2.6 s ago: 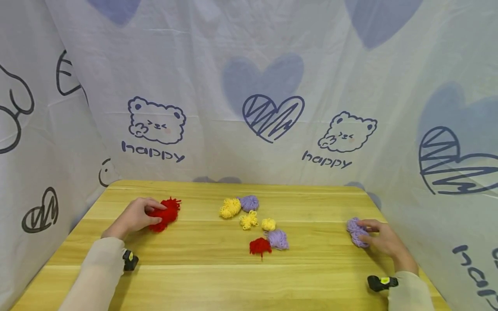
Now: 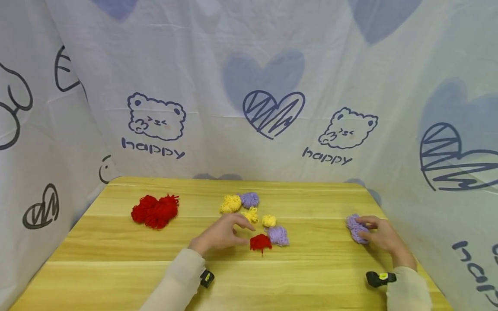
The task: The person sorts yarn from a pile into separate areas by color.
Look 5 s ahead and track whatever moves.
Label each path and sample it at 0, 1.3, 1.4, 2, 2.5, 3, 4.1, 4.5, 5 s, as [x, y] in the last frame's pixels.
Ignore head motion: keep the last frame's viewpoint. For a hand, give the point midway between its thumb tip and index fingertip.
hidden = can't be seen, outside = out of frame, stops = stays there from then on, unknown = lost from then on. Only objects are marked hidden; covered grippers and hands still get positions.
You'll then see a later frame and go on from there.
small red yarn bundle: [261, 243] [257, 242] [255, 239] [239, 231] [228, 227] [216, 221] [197, 212] [191, 209] [188, 211]
left hand: [250, 232] [251, 234] [250, 232] [234, 224] [223, 220] [212, 215] [195, 207] [189, 204] [186, 207]

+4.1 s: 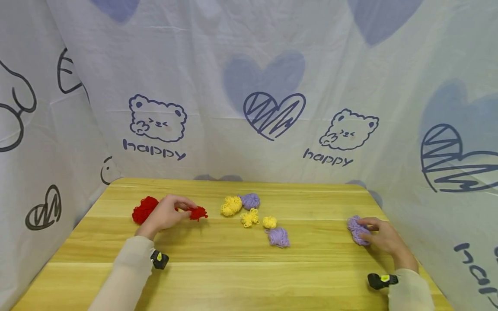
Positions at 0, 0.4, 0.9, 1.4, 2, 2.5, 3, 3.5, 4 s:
small red yarn bundle: [198, 213] [192, 210] [189, 212] stops
left hand: [195, 208] [190, 205] [187, 208] [186, 208] [186, 203] [198, 200] [211, 203] [220, 203] [232, 200]

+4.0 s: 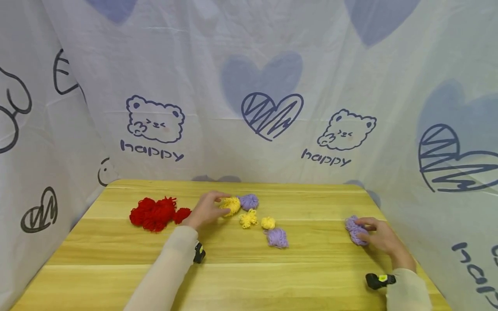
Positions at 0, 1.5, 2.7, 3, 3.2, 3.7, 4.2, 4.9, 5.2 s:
large yellow yarn bundle: [230, 206] [223, 215] [189, 232] [180, 237] [175, 241] [164, 249] [159, 254] [154, 258] [150, 259]
left hand: [230, 201] [224, 212] [191, 229] [183, 234] [177, 236] [167, 245] [162, 250] [156, 254] [152, 255]

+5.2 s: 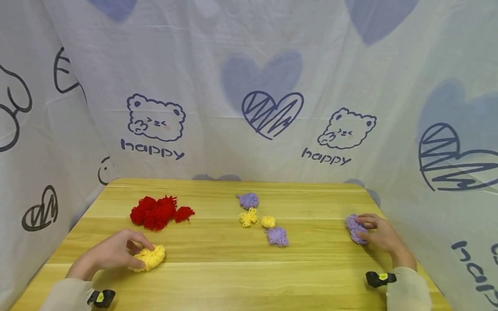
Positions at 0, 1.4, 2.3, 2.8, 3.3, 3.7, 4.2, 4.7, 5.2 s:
small purple yarn bundle: [278, 237] [278, 237] [278, 237] [277, 236] [278, 237] [280, 238] [281, 238] [285, 238] [288, 234]
right hand: [347, 223] [301, 218] [277, 230] [272, 233] [273, 234] [274, 235] [274, 235] [277, 234] [280, 231]

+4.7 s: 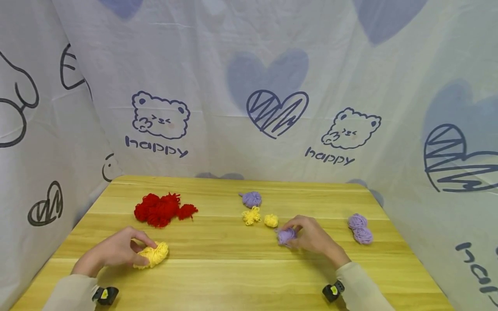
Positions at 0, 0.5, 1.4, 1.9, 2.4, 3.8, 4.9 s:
small purple yarn bundle: [287, 237] [291, 233] [303, 229] [309, 228] [317, 226] [335, 225] [340, 226]
right hand: [280, 233] [283, 231] [296, 226] [302, 224] [308, 222] [325, 222] [331, 221]

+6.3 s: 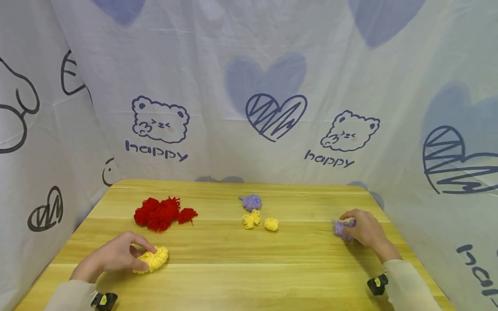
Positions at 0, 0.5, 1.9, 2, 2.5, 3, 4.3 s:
right hand: [334, 220] [314, 213] [268, 202] [265, 202] [254, 199] [249, 200] [246, 202]

